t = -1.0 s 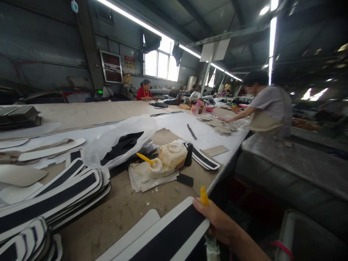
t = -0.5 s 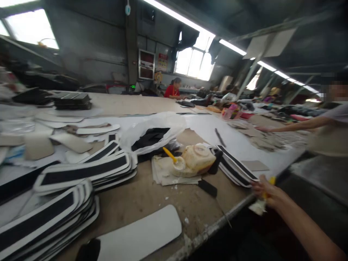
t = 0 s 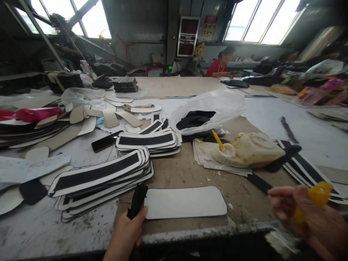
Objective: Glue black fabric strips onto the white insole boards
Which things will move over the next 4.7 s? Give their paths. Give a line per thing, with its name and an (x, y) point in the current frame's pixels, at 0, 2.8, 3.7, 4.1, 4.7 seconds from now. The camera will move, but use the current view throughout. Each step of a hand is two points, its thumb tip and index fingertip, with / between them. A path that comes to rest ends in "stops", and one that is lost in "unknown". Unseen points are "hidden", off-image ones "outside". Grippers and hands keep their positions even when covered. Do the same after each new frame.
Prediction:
yellow-handled glue brush: hidden (270, 158) (226, 193) (218, 191) (219, 199)
bundle of black fabric strips: (138, 203) hidden (140, 208) (139, 208) (125, 218)

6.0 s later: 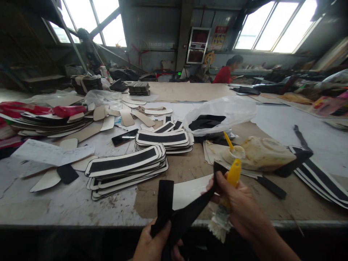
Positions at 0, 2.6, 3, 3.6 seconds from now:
yellow-handled glue brush: (227, 196) (224, 179) (235, 179) (243, 192)
white insole board: (189, 191) (188, 198) (194, 194) (193, 198)
bundle of black fabric strips: (164, 207) hidden (157, 187) (145, 190)
black fabric strip: (195, 208) (189, 196) (195, 193) (191, 197)
right hand: (215, 173)/(216, 181) (218, 182)/(223, 185) (222, 177)/(229, 188) (223, 184)/(226, 194)

